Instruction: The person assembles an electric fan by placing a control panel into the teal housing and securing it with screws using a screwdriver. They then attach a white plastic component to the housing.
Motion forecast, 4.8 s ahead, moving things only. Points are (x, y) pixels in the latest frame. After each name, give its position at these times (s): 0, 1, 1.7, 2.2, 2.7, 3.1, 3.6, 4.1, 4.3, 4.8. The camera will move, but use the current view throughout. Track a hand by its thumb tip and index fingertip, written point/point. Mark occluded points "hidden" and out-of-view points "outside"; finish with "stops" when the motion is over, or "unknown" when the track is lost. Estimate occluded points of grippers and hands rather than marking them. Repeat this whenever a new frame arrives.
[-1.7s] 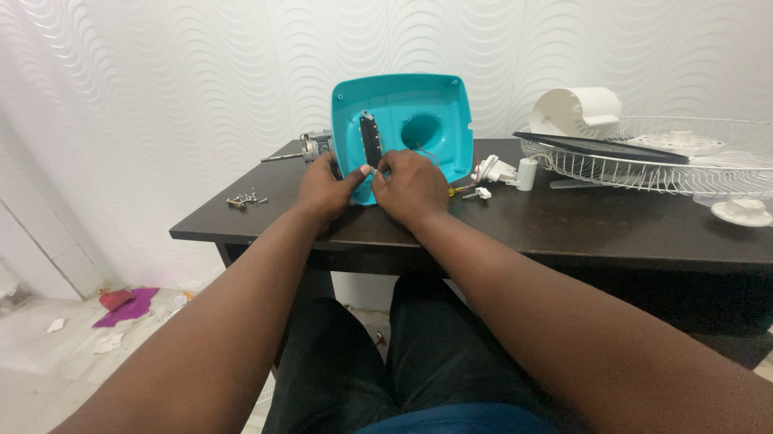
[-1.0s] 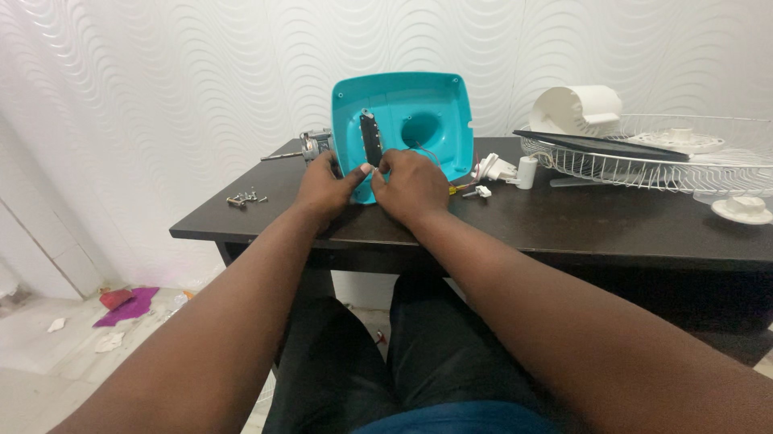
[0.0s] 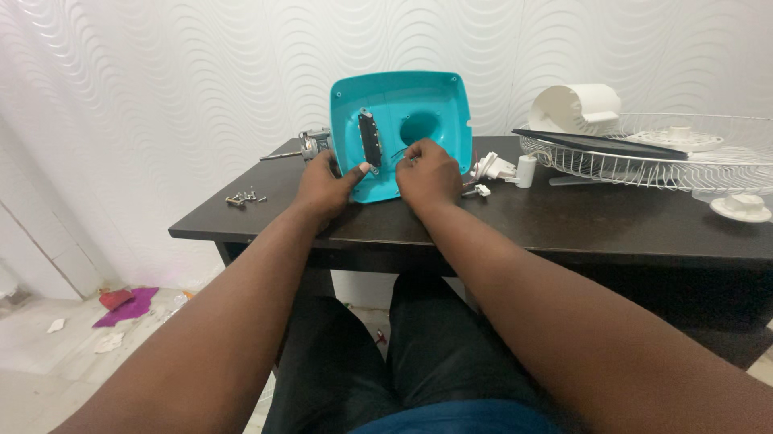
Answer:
right hand: (407, 161)/(409, 158) (393, 180)/(394, 170) (379, 170)/(382, 160) (375, 174)/(384, 161) (373, 171)/(386, 160) (373, 171)/(389, 162) (375, 173)/(382, 168) (378, 170)/(385, 168) (378, 172)/(386, 171) (378, 176)/(386, 171)

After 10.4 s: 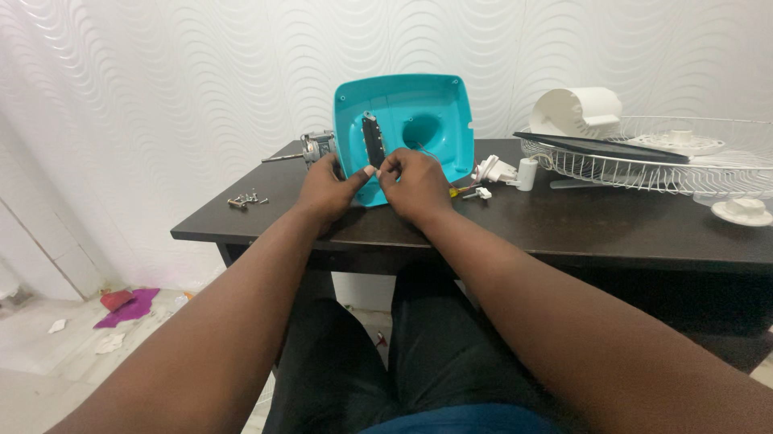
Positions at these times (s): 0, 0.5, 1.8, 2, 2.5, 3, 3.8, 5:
yellow-handled screwdriver: (458, 190) (458, 190) (458, 190) (458, 190) hidden hidden (399, 157) (398, 167)
right hand: (380, 169)/(386, 173) (380, 175)/(388, 171) (376, 173)/(390, 172) (379, 177)/(386, 171) (397, 185)/(419, 180) (385, 180)/(401, 171) (379, 162)/(399, 169) (384, 168)/(394, 161)

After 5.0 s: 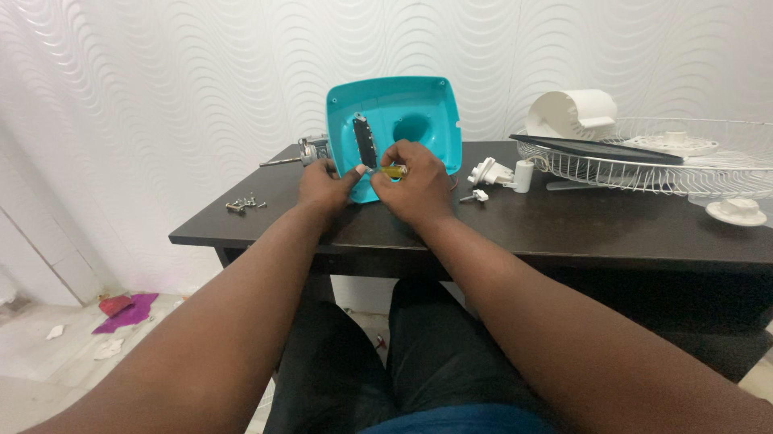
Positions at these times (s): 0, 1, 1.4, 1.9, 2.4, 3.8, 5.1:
right hand: (379, 173)/(389, 166) (378, 172)/(383, 161) (374, 158)/(400, 161) (377, 169)/(398, 174) (374, 167)/(389, 164) (378, 165)/(399, 176) (371, 174)/(392, 182)

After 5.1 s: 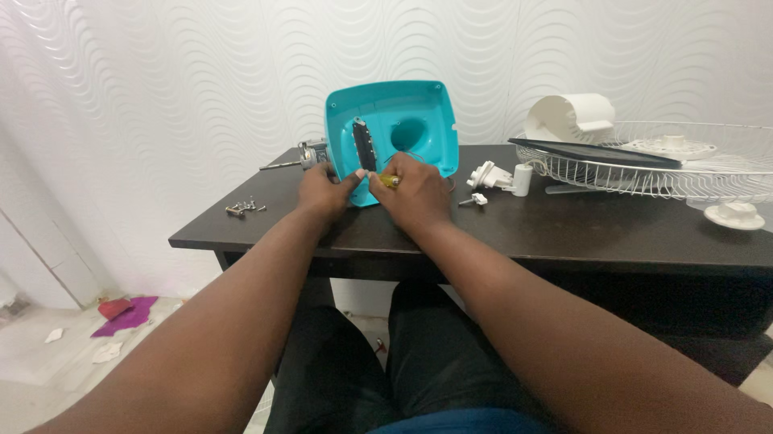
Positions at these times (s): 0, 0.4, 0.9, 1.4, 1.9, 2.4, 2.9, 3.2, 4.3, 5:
yellow-handled screwdriver: (388, 180) (393, 172) (393, 170) (389, 173) (391, 174) (406, 165) (400, 169) (401, 169) (436, 156) (433, 157)
left hand: (362, 175)/(344, 179) (363, 176)/(346, 180) (364, 175)/(347, 178) (362, 175)/(345, 179) (363, 174)/(346, 179) (365, 177)/(348, 175) (365, 173)/(347, 175) (363, 169)/(347, 178) (319, 164)/(322, 178) (276, 179)/(270, 170)
right hand: (371, 177)/(391, 185) (373, 173)/(387, 169) (375, 171)/(395, 176) (375, 177)/(385, 170) (372, 174)/(387, 175) (383, 160)/(404, 173) (383, 164)/(395, 159) (383, 163)/(388, 158) (413, 144)/(413, 162) (409, 146)/(411, 167)

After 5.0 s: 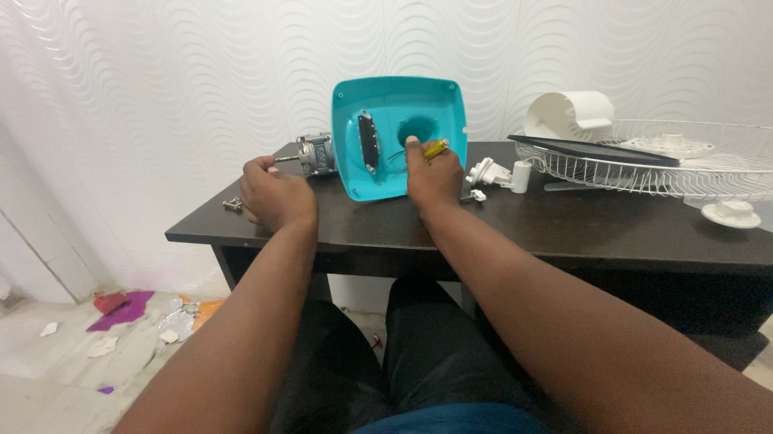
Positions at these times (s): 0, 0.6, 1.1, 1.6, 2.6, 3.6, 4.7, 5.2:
yellow-handled screwdriver: (434, 151) (428, 152) (429, 150) (430, 150) (413, 155) (387, 164) (396, 156) (396, 156)
left hand: (274, 171)/(268, 162) (236, 185)/(237, 181) (239, 196)/(235, 199) (238, 192)/(234, 197) (293, 174)/(294, 172) (362, 161)/(363, 157) (347, 115)/(343, 74) (354, 113)/(346, 81)
right hand: (409, 139)/(412, 161) (403, 142)/(406, 164) (404, 140)/(406, 163) (404, 140)/(406, 163) (389, 149)/(395, 166) (369, 164)/(366, 159) (381, 154)/(389, 159) (380, 153)/(392, 159)

